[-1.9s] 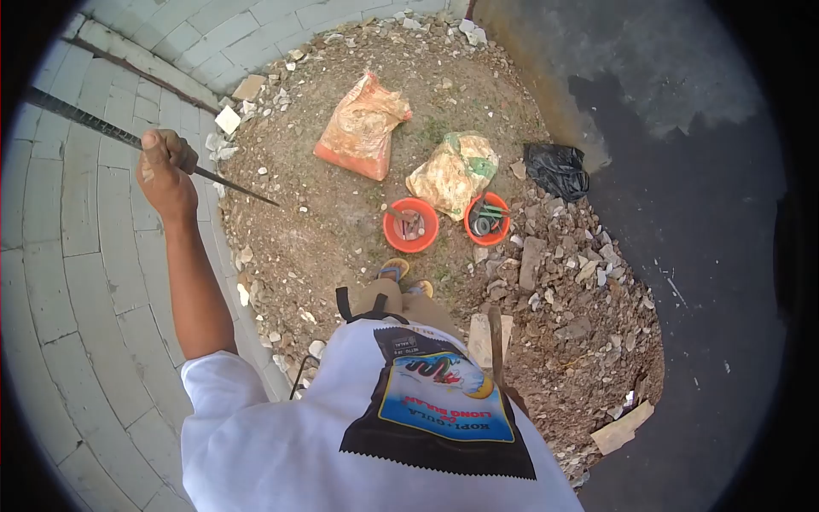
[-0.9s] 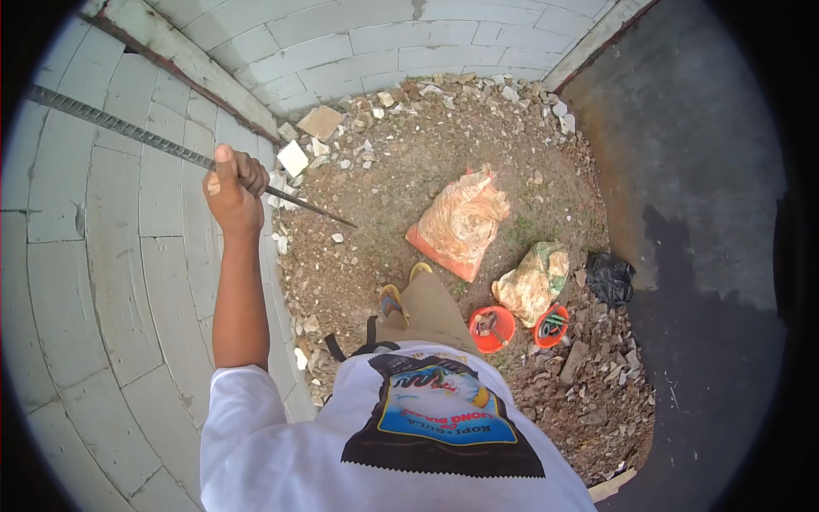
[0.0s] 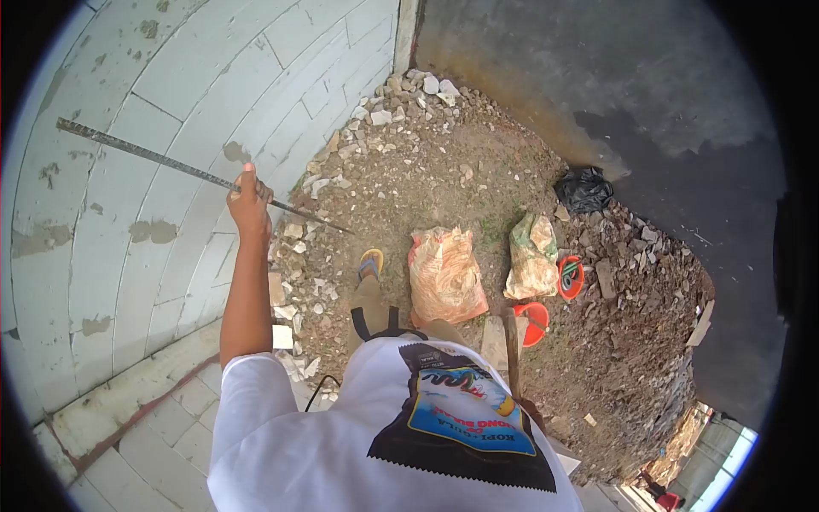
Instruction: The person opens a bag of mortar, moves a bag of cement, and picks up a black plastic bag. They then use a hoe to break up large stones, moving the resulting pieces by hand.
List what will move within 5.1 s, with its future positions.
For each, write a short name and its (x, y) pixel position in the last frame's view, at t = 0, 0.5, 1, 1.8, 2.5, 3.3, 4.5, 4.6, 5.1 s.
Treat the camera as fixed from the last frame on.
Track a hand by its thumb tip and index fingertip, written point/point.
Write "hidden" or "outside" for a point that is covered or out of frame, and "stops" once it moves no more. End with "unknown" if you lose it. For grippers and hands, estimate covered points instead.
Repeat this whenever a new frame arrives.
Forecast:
long steel rebar rod: (211, 178) (296, 165) stops
wooden-handled hoe: (511, 348) (430, 420) (432, 412) (433, 402) (452, 391) (445, 384) stops
orange bucket with hammers: (530, 324) (530, 324) (530, 324) (530, 324) (530, 324) (530, 324) (557, 357) (550, 350) (413, 304)
orange bucket with green cutters: (569, 276) (569, 276) (569, 276) (569, 276) (569, 276) (569, 276) (543, 293) (490, 296) (308, 350)
left hand: (250, 162)/(252, 188) (268, 125)/(266, 127) (299, 154)/(299, 156) (409, 283)/(399, 281) (468, 272)/(459, 267) (532, 271)/(527, 270) (560, 304)/(556, 312) (508, 315)/(505, 322) (315, 356)/(319, 359)
right hand: (508, 396)/(510, 405) (436, 448)/(428, 456) (370, 453)/(363, 461) (448, 431)/(441, 437) (471, 421)/(467, 420) (543, 344)/(538, 342) (572, 356)/(569, 360) (561, 357)/(559, 360) (422, 321)/(423, 325)

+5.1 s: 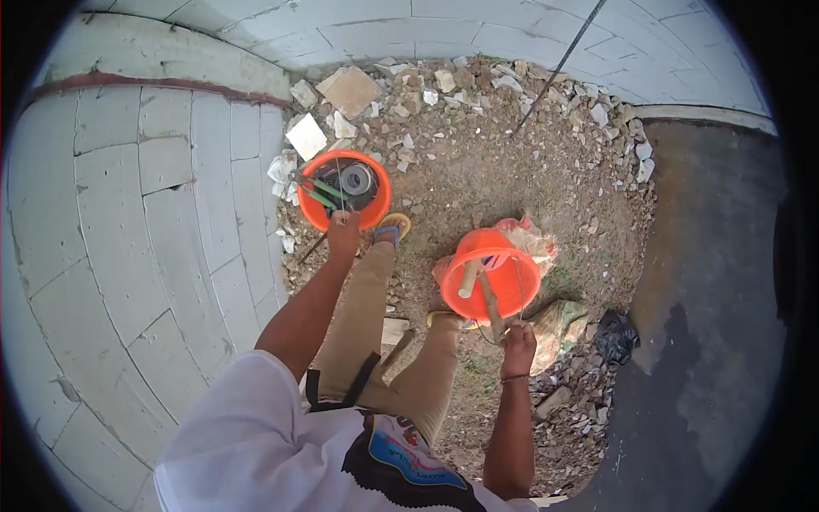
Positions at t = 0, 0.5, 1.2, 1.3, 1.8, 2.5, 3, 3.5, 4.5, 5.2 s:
orange bucket with hammers: (490, 276) (399, 210) (372, 211) stops
orange bucket with green cutters: (344, 192) (315, 249) (325, 253) stops
red and beige mortar sack: (529, 243) (529, 243) (529, 243) (529, 243) (529, 243) (529, 243) (529, 243) (529, 243) (513, 264) (510, 259)
left hand: (357, 212)/(354, 219) (309, 252)/(310, 256) (326, 261)/(323, 263) (327, 248)/(319, 249) (426, 245)/(414, 232) (532, 328)/(517, 318) (559, 225)/(542, 227) (555, 222)/(547, 222) (505, 231)/(499, 228) (507, 225)/(495, 226)
right hand: (513, 320)/(508, 324) (383, 220)/(385, 221) (376, 245)/(381, 241) (406, 260)/(410, 257) (482, 348)/(479, 344) (487, 404)/(485, 401) (554, 310)/(549, 306) (589, 276)/(583, 275) (535, 278)/(534, 282) (530, 274)/(528, 278)

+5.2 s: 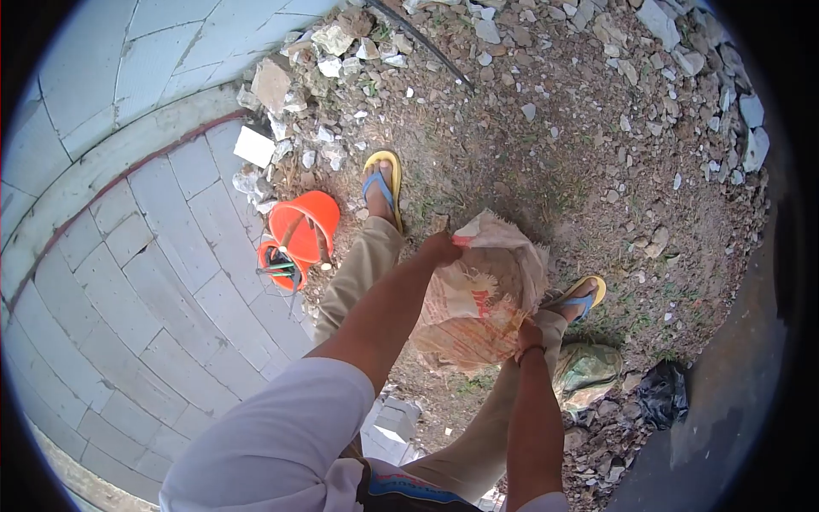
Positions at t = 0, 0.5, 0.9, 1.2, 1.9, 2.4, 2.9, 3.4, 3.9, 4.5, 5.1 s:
red and beige mortar sack: (479, 294) (448, 320) (424, 276) (356, 230) (348, 162) (337, 128) (337, 128) (371, 107) (376, 115) (296, 164) (241, 113)
left hand: (462, 251)/(448, 247) (404, 270)/(402, 266) (336, 265)/(348, 269) (324, 261)/(330, 256) (297, 197)/(304, 196) (304, 242)/(328, 239) (352, 220)/(367, 221) (370, 200)/(374, 194) (353, 197)/(367, 189) (304, 232)/(326, 223) (212, 138)/(214, 148)
right hand: (514, 318)/(516, 320) (486, 364)/(487, 363) (494, 309)/(496, 313) (329, 196)/(333, 194) (311, 87)/(320, 86) (443, 137)/(464, 153) (492, 131)/(508, 139) (500, 98)/(501, 108) (494, 108)/(489, 117) (335, 81)/(361, 101) (239, 126)/(238, 97)

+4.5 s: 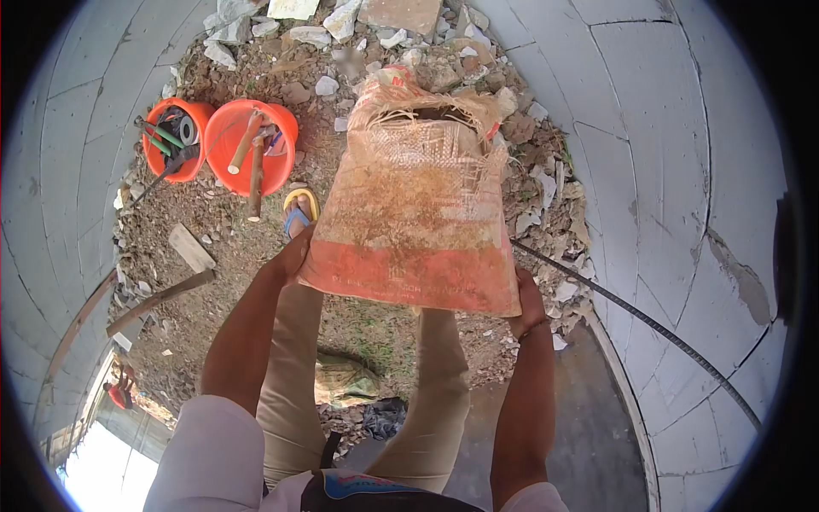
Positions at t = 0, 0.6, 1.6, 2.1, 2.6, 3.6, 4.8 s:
red and beige mortar sack: (416, 205) (425, 46) (365, 0) (377, 14) stops
left hand: (319, 221)/(337, 225) outside (272, 61)/(258, 55) (305, 422)/(307, 416) (364, 502)/(365, 493) (416, 478)/(429, 467) (366, 451)/(375, 433)
right hand: (521, 262)/(499, 260) (441, 102)/(477, 83) (316, 15)/outside (418, 184)/(438, 137) (55, 414)/(48, 373) outside (271, 448)/(268, 439)

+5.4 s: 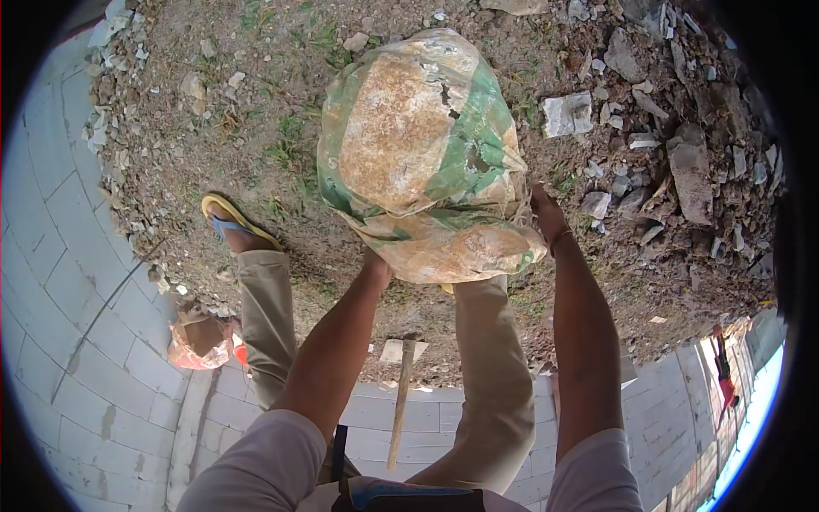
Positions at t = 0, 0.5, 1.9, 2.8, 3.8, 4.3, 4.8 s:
green and beige cement sack: (425, 156) (415, 169) (49, 155) (183, 75) (119, 57) stops
left hand: (381, 224)/(394, 219) (349, 234)/(376, 230) (108, 301)/(128, 291) (163, 140)/(195, 125) (47, 168)/(58, 138) (126, 412)/(134, 398) unknown
right hand: (531, 182)/(518, 192) (527, 193)/(503, 194) (51, 273)/(65, 255) outside unknown

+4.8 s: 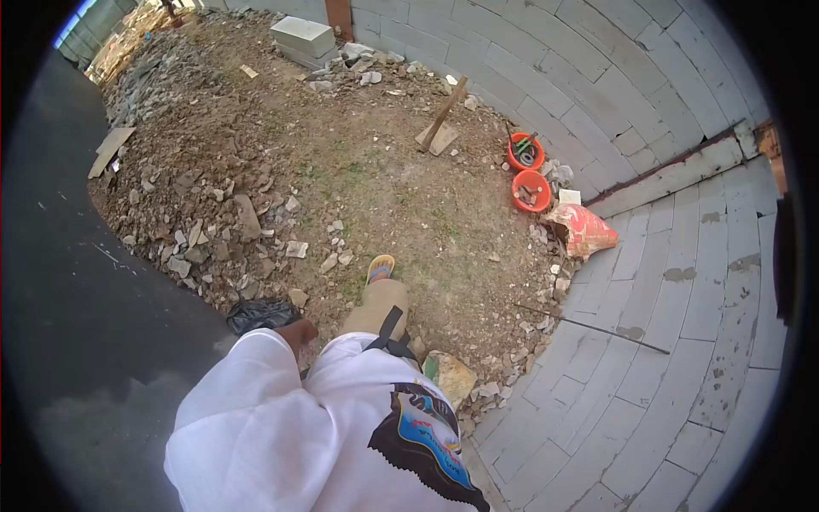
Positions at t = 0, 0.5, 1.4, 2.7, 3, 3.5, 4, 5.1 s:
wooden-handled hoe: (440, 119) (440, 119) (444, 119) (337, 182) (333, 188) (346, 194) (447, 187) hidden
black plastic bag: (262, 315) (262, 315) (262, 315) (262, 315) (263, 327) (275, 289) (346, 144) (550, 101)
left hand: (316, 340)/(319, 337) (310, 233)/(310, 240) (455, 237)/(455, 249) (288, 298)/(288, 306) (277, 307)/(281, 310) (300, 256)/(304, 258) (387, 94)/(389, 102) (304, 283)/(303, 291)
right hand: (438, 410)/(437, 408) (470, 311)/(479, 313) (454, 76)/(449, 68) (313, 163)/(314, 156) (310, 175)/(310, 168) (331, 180)/(334, 175) (466, 161)/(471, 157) (492, 171)/(496, 172)

